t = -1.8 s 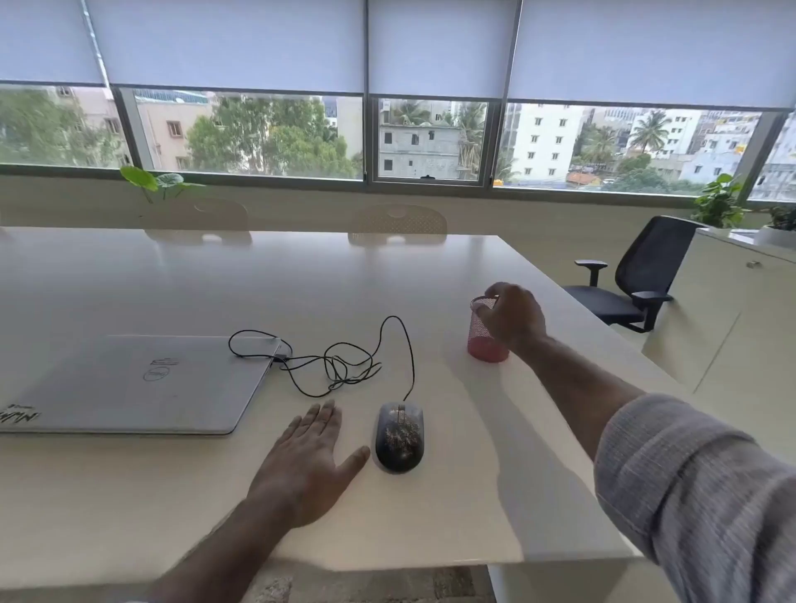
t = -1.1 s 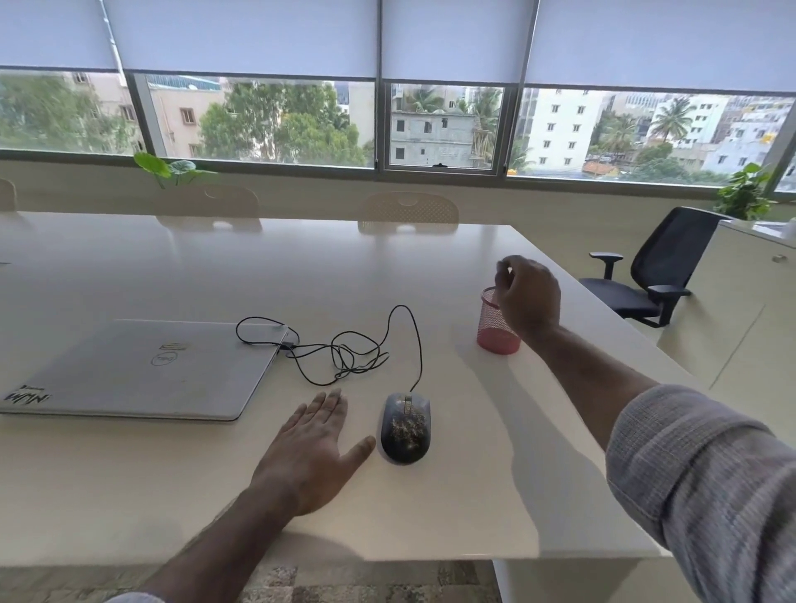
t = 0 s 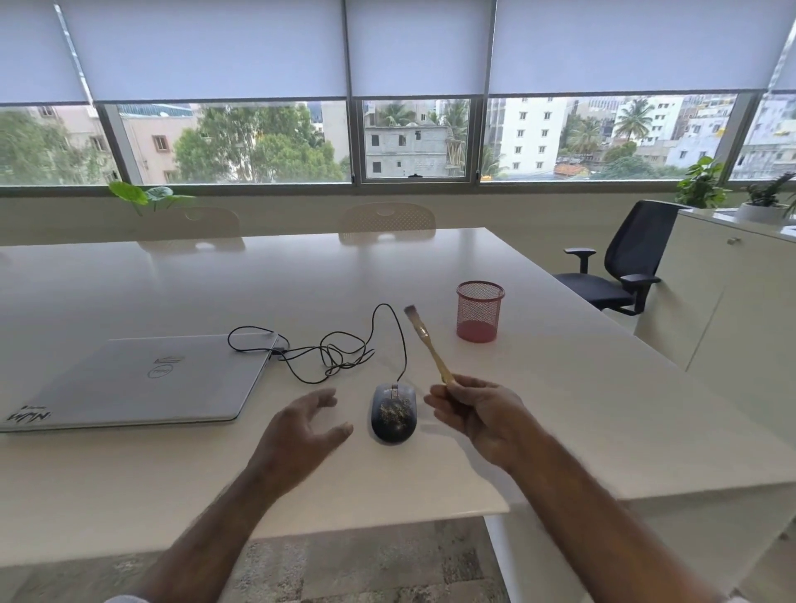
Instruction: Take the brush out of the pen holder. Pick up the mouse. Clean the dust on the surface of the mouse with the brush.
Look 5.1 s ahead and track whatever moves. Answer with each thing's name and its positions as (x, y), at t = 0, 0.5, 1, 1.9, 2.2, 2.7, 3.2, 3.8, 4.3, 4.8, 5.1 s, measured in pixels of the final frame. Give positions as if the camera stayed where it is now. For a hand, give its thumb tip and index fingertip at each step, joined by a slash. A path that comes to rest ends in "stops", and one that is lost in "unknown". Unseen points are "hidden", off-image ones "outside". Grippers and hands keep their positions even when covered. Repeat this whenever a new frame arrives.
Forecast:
small wooden-handled brush: (434, 353) (434, 358) (414, 363) (415, 363) (415, 369) (425, 387) (423, 414) (414, 435) (412, 451) (452, 489) (442, 535)
black wired mouse: (393, 413) (393, 413) (385, 409) (394, 414) (395, 424) (395, 454) (390, 494) (382, 528) (366, 569) outside outside
left hand: (348, 427)/(331, 391) (372, 447)/(359, 376) (389, 453)/(373, 381) (392, 456)/(386, 396) (400, 467)/(378, 395) (406, 501)/(378, 411) (405, 561)/(375, 441) outside/(361, 460) outside/(354, 498) outside/(347, 553) outside/(343, 565)
right hand: (447, 391)/(439, 384) (445, 387)/(437, 393) (428, 392)/(419, 401) (431, 388)/(422, 397) (432, 396)/(424, 405) (442, 418)/(432, 427) (441, 448)/(432, 458) (433, 473)/(424, 487) (440, 468)/(426, 462) (485, 457)/(477, 475) (468, 488)/(462, 502)

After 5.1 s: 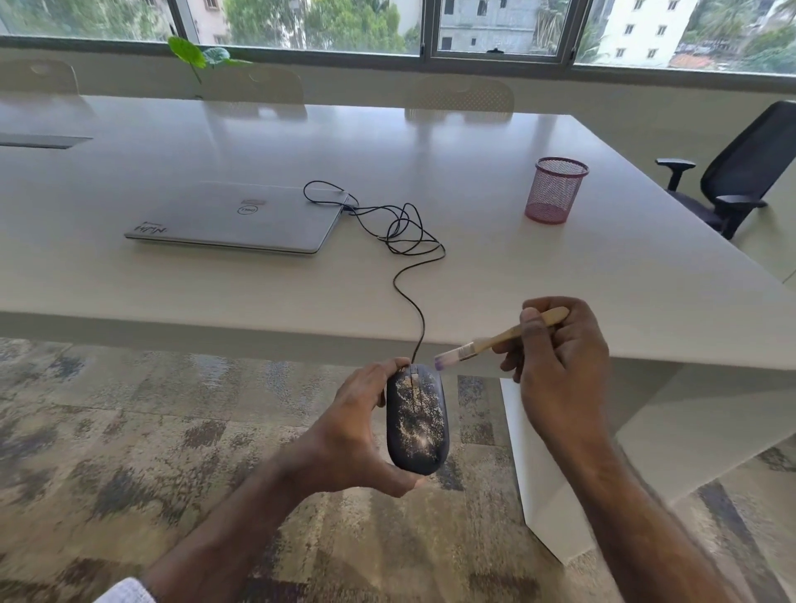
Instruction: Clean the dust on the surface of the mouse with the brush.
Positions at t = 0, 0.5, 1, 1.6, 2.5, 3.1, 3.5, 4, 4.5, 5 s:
small wooden-handled brush: (502, 337) (490, 349) (485, 358) (482, 350) (484, 363) (482, 363) (491, 364) (503, 370) (492, 368) (477, 383)
left hand: (416, 482)/(408, 362) (415, 485)/(414, 370) (410, 482)/(418, 374) (410, 489)/(412, 372) (411, 485)/(414, 372) (415, 483)/(416, 371) (409, 481)/(413, 370) (409, 482)/(415, 373) (410, 485)/(415, 375) (409, 485)/(421, 379)
right hand: (532, 307)/(527, 311) (517, 322)/(510, 326) (511, 327)/(506, 332) (504, 323)/(500, 328) (508, 336)/(505, 339) (508, 334)/(504, 339) (516, 338)/(511, 342) (530, 342)/(524, 348) (516, 342)/(511, 346) (499, 352)/(496, 362)

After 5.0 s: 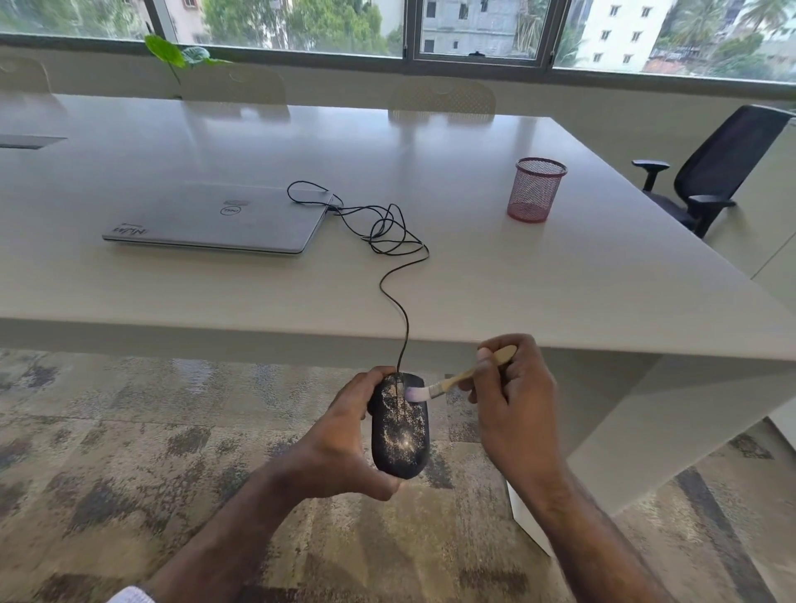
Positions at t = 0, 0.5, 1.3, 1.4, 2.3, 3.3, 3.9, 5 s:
small wooden-handled brush: (461, 377) (474, 372) (482, 353) (477, 362) (484, 375) (474, 389) (477, 386) (478, 370)
right hand: (483, 346)/(479, 355) (493, 344)/(490, 351) (506, 329)/(503, 333) (502, 335)/(498, 341) (505, 345)/(502, 352) (495, 357)/(490, 366) (497, 357)/(495, 364) (500, 343)/(496, 348)

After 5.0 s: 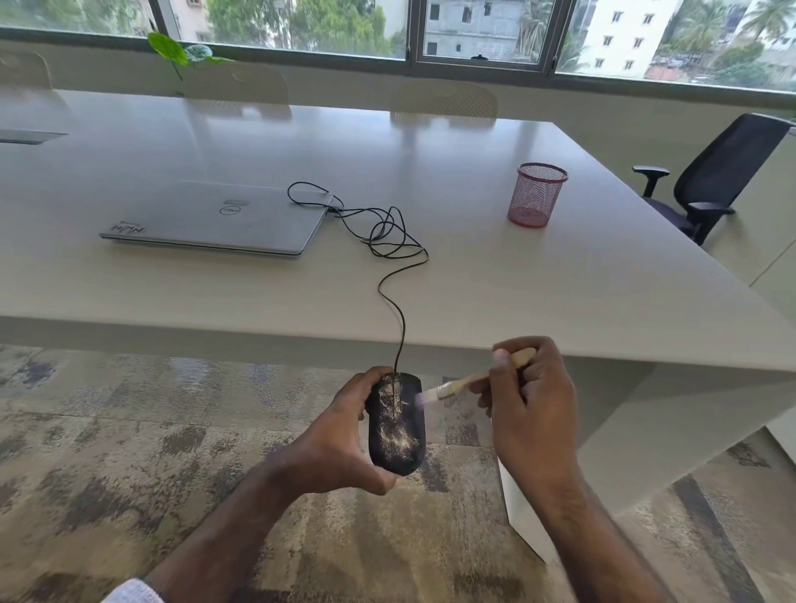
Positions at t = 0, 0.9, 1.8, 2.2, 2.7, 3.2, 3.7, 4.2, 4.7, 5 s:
small wooden-handled brush: (476, 377) (477, 370) (457, 410) (452, 420) (458, 410) (449, 404) (438, 414) (424, 404) stops
right hand: (499, 350)/(494, 356) (498, 352)/(491, 355) (465, 394)/(471, 411) (460, 402)/(466, 419) (470, 392)/(470, 407) (460, 390)/(461, 405) (447, 400)/(449, 412) (436, 395)/(436, 407) (431, 395)/(431, 409) (440, 398)/(436, 409)

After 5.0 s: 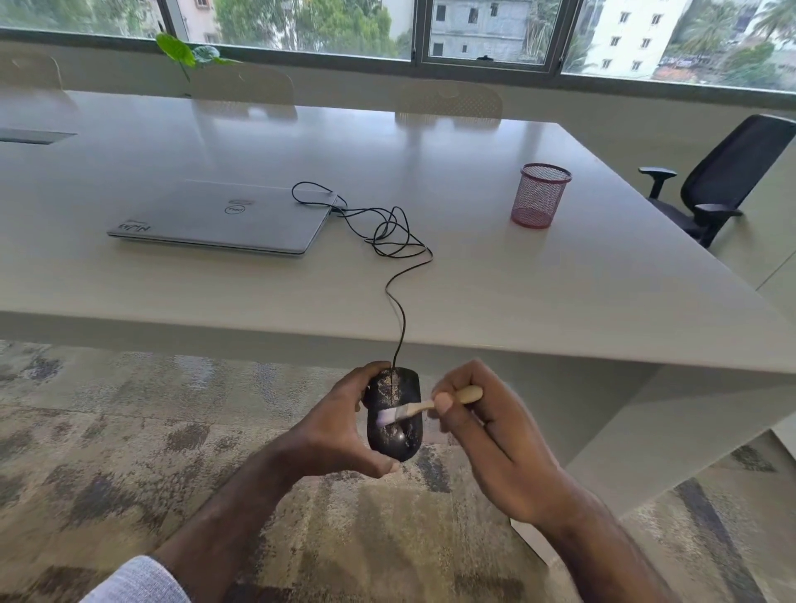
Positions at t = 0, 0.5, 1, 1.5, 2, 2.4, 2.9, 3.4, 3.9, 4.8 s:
small wooden-handled brush: (428, 405) (433, 415) (428, 424) (453, 409) (451, 413) (458, 406) (463, 416) (435, 415) (433, 407) (441, 406)
right hand: (440, 396)/(436, 407) (446, 401)/(443, 414) (441, 408)/(440, 421) (469, 394)/(463, 407) (468, 397)/(465, 413) (476, 390)/(472, 405) (478, 393)/(479, 412) (451, 403)/(446, 413) (454, 400)/(443, 405) (456, 396)/(448, 401)

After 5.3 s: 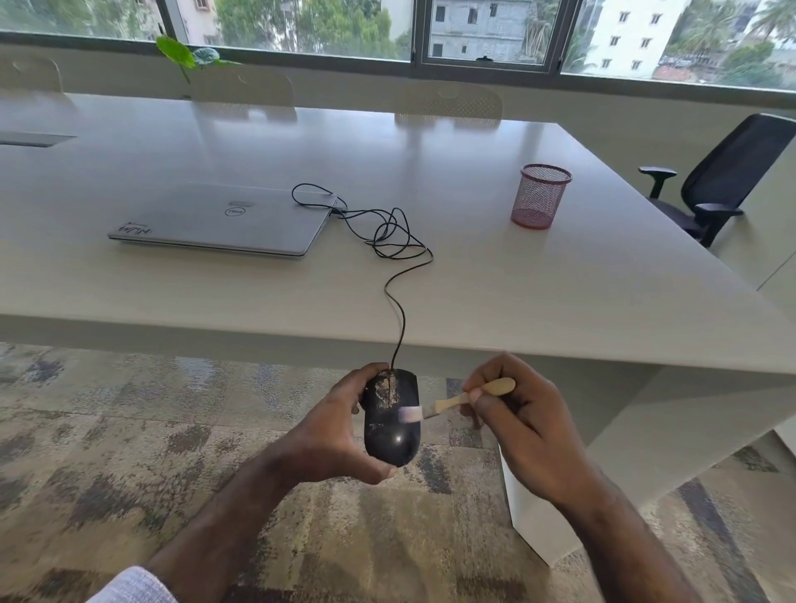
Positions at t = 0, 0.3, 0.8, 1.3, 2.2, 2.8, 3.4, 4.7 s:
small wooden-handled brush: (456, 400) (466, 381) (438, 407) (438, 406) (426, 402) (420, 400) (431, 409) (456, 397)
black wired mouse: (392, 418) (392, 422) (393, 429) (394, 432) (399, 427) (404, 432) (404, 428) (400, 422)
left hand: (389, 470)/(393, 370) (391, 476)/(404, 376) (390, 483)/(403, 381) (395, 486)/(405, 384) (399, 479)/(410, 383) (399, 485)/(416, 386) (398, 482)/(413, 384) (398, 477)/(407, 377)
right hand: (474, 389)/(469, 393) (480, 372)/(478, 380) (450, 395)/(450, 407) (453, 394)/(452, 405) (436, 395)/(438, 407) (428, 395)/(430, 406) (444, 397)/(444, 410) (467, 374)/(471, 398)

